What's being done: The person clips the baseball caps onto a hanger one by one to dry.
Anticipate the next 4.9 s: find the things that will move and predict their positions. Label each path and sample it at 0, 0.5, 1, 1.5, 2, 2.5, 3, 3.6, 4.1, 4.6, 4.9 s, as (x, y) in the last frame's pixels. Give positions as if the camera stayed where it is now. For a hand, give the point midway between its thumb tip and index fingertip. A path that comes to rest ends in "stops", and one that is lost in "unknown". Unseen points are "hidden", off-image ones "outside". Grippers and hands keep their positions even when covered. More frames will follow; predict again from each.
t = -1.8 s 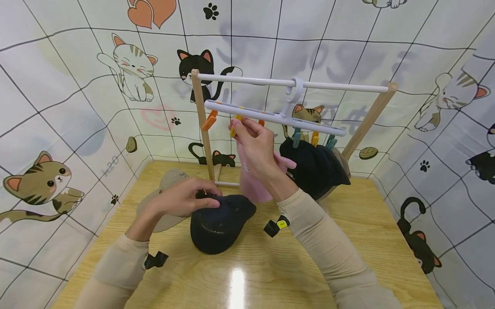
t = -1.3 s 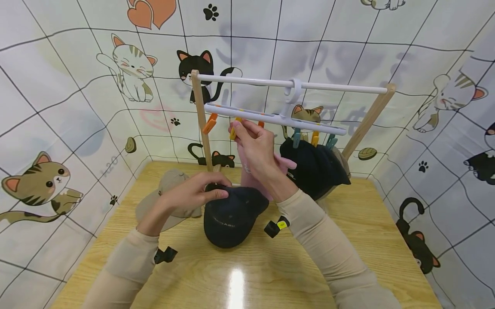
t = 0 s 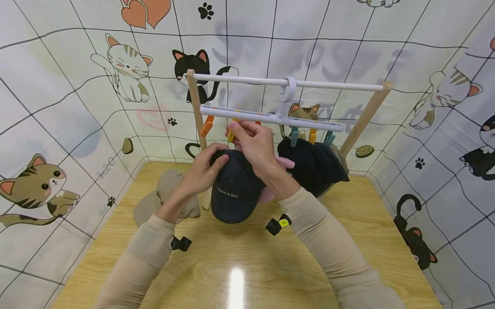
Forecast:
navy baseball cap with white lettering: (236, 186) (235, 180) (235, 180) (235, 179) (235, 178) (237, 177) (236, 177) (237, 176) (235, 174) (230, 165) (230, 165)
left hand: (233, 154) (229, 149) (230, 149) (230, 146) (230, 142) (230, 140) (230, 140) (230, 141) (222, 143) (208, 150) (196, 155)

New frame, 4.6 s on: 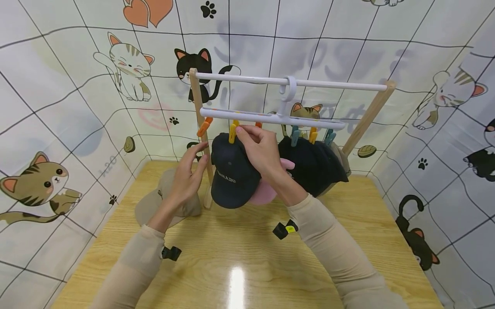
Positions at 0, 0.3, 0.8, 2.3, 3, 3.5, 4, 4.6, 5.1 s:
beige baseball cap with dark lettering: (168, 199) (168, 199) (168, 199) (171, 201) (170, 201) (166, 206) (165, 210) (175, 211) (180, 212)
left hand: (210, 149) (198, 155) (187, 164) (186, 172) (186, 174) (181, 179) (176, 178) (176, 181) (184, 187)
right hand: (239, 127) (240, 128) (241, 128) (233, 138) (215, 129) (212, 120) (211, 114) stops

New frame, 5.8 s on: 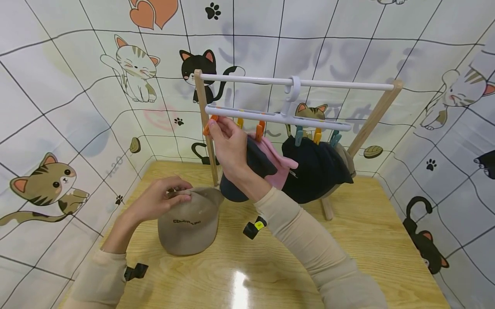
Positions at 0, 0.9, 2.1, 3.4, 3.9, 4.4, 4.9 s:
beige baseball cap with dark lettering: (189, 221) (204, 221) (219, 203) (217, 195) (215, 193) (215, 191) (215, 189)
left hand: (195, 197) (203, 201) (215, 178) (211, 164) (210, 159) (211, 156) (211, 153)
right hand: (213, 119) (217, 126) (217, 134) (218, 136) stops

